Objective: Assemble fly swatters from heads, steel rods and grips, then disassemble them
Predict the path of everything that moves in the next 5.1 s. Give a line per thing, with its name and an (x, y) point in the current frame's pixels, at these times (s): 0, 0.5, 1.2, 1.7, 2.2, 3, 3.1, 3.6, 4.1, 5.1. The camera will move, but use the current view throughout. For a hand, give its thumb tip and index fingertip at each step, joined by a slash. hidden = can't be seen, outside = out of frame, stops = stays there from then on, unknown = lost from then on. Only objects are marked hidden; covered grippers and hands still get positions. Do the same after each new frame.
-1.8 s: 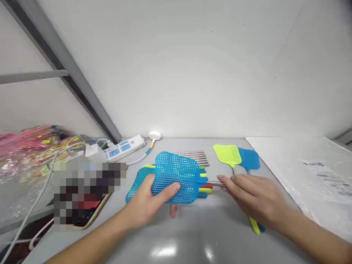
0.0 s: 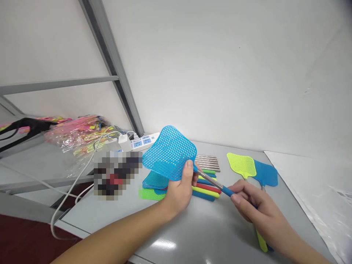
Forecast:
blue telescopic fly swatter: (202, 175) (227, 202) (212, 179) (197, 167) (191, 167) (183, 159) (181, 159) (176, 154) (207, 164) outside
left hand: (192, 160)/(199, 173) (226, 190)/(225, 201) (205, 167)/(206, 171) (182, 153)/(188, 157) (201, 168)/(208, 175) (165, 146)/(178, 153) (184, 155)/(194, 162) (182, 152)/(193, 159) (170, 139)/(181, 147) outside
right hand: (232, 195)/(227, 198) (231, 197)/(227, 220) (231, 202)/(241, 220) (236, 199)/(234, 198) (235, 197)/(243, 206) (235, 191)/(245, 200) (235, 190)/(245, 199) (241, 186)/(251, 194) (338, 237)/outside outside

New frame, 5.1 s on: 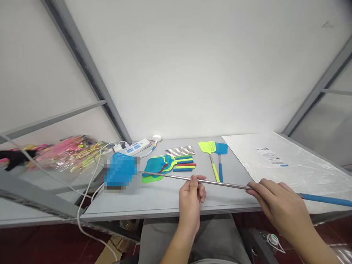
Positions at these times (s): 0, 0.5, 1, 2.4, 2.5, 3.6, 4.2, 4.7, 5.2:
blue telescopic fly swatter: (220, 183) (198, 199) (205, 201) (172, 181) (195, 161) (203, 152) (203, 156) (206, 153) (207, 152)
left hand: (195, 176)/(204, 179) (100, 210)/(120, 196) (160, 207)/(163, 201) (158, 206)/(167, 196) (167, 205)/(174, 199) (206, 176)/(207, 167) (214, 186)/(212, 168) (219, 180)/(215, 168) (214, 178)/(215, 168)
right hand: (251, 191)/(250, 187) (249, 204)/(246, 197) unknown

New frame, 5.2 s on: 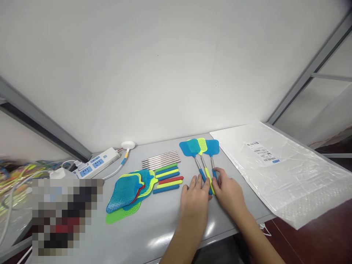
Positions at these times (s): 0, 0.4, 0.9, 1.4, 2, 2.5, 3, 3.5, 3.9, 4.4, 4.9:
blue telescopic fly swatter: (197, 162) (196, 163) (196, 162) (196, 162) (195, 165) (197, 170) stops
telescopic steel rod: (159, 155) (159, 155) (159, 155) (159, 155) (159, 155) (159, 155) (161, 159) (161, 155) (161, 146) (215, 211) outside
blue grip: (166, 189) (166, 189) (166, 189) (166, 189) (166, 189) (166, 189) (166, 189) (168, 194) (168, 199) (174, 216) outside
left hand: (208, 193)/(208, 179) (208, 193)/(209, 180) (211, 194)/(212, 180) (211, 193)/(210, 180) (208, 197)/(207, 184) (152, 206)/(157, 196) (159, 207)/(162, 199) (160, 208)/(161, 197) (164, 213)/(161, 202) (166, 233)/(169, 226) outside
right hand: (215, 177)/(214, 171) (214, 178)/(213, 171) (213, 175)/(210, 170) (212, 176)/(209, 173) (216, 174)/(215, 172) (168, 171)/(169, 173) (155, 158)/(157, 160) (156, 155)/(157, 155) (156, 148)/(158, 145) (211, 192)/(208, 205) outside

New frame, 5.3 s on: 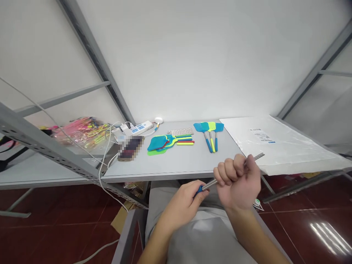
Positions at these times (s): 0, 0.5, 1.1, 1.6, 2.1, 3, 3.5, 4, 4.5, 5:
telescopic steel rod: (233, 172) (232, 175) (220, 182) (201, 184) (149, 161) (151, 162) (178, 167) (195, 175) (191, 173) (195, 179)
blue grip: (199, 191) (200, 196) (194, 195) (184, 196) (150, 171) (150, 172) (167, 181) (179, 187) (175, 186) (178, 189)
blue mesh swatter head: (157, 143) (157, 143) (157, 143) (157, 143) (157, 143) (170, 132) (208, 138) (231, 149) (232, 157) (236, 158)
left hand: (208, 190)/(209, 196) (213, 197)/(214, 199) (176, 168)/(197, 171) (161, 173)/(178, 175) (150, 167)/(158, 169) (148, 167)/(158, 168) (173, 176)/(176, 171) (187, 183)/(190, 176) (184, 183)/(187, 174) (186, 188)/(190, 179)
right hand: (251, 155)/(243, 176) (244, 158)/(238, 180) (233, 166)/(224, 185) (207, 171)/(198, 188) (148, 152)/(145, 152) (172, 137)/(171, 138) (205, 144)/(206, 144) (229, 156)/(230, 158) (226, 160)/(225, 166) (234, 161)/(230, 168)

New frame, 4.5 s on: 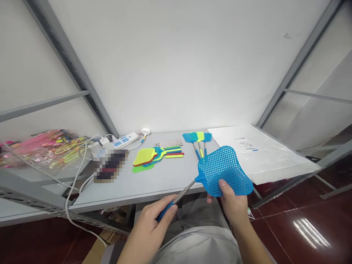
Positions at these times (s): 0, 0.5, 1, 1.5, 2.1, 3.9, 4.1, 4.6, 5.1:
telescopic steel rod: (183, 194) (187, 200) (185, 200) (185, 196) (184, 198) (187, 198) (194, 195) (193, 198) (217, 186)
blue grip: (165, 211) (168, 215) (168, 215) (167, 210) (167, 214) (133, 230) (121, 230) (124, 222) (99, 212)
blue mesh swatter head: (224, 173) (228, 174) (227, 174) (223, 172) (219, 170) (237, 175) (260, 169) (279, 181) (320, 167)
left hand: (175, 207)/(178, 194) (177, 214)/(182, 201) (175, 214)/(180, 201) (175, 209)/(181, 196) (178, 212)/(183, 199) (176, 210)/(174, 216) (167, 212)/(166, 216) (168, 209)/(171, 210) (149, 201)/(152, 199)
right hand: (218, 177)/(217, 183) (226, 178)/(223, 185) (226, 178)/(224, 182) (220, 176)/(220, 186) (213, 177)/(211, 190) (205, 182)/(209, 190) (227, 171)/(236, 185) (201, 185)/(207, 205) (245, 166)/(247, 187)

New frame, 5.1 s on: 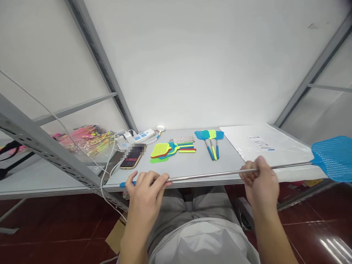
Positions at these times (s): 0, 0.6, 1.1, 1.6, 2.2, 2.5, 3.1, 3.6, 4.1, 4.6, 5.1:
telescopic steel rod: (228, 173) (218, 180) (221, 176) (225, 171) (192, 172) (219, 169) (229, 177) (224, 176) (214, 177) (190, 177) (200, 182)
blue grip: (131, 184) (123, 190) (75, 193) (100, 182) (68, 188) (106, 185) (133, 194) (155, 190) (171, 185) (141, 191) (182, 187)
blue mesh swatter head: (335, 158) (310, 170) (324, 167) (338, 165) (320, 157) (332, 150) (326, 158) (305, 160) (272, 165) (248, 163) (233, 175)
left hand: (167, 181)/(170, 181) (159, 185)/(173, 178) (107, 186)/(125, 185) (153, 173)/(160, 167) (148, 175)/(160, 171) (124, 179)/(140, 169) (100, 187)/(101, 193) (132, 176)/(140, 178) (144, 173)/(149, 175) (116, 185)/(115, 188) (179, 176)/(182, 178)
right hand: (257, 157)/(258, 177) (219, 168)/(221, 186) (249, 159)/(256, 178) (242, 158)/(245, 174) (235, 159)/(235, 171) (267, 155)/(263, 167) (277, 161)/(275, 164) (239, 167)/(231, 172) (208, 169)/(196, 167) (225, 161)/(212, 161) (210, 172)/(196, 171)

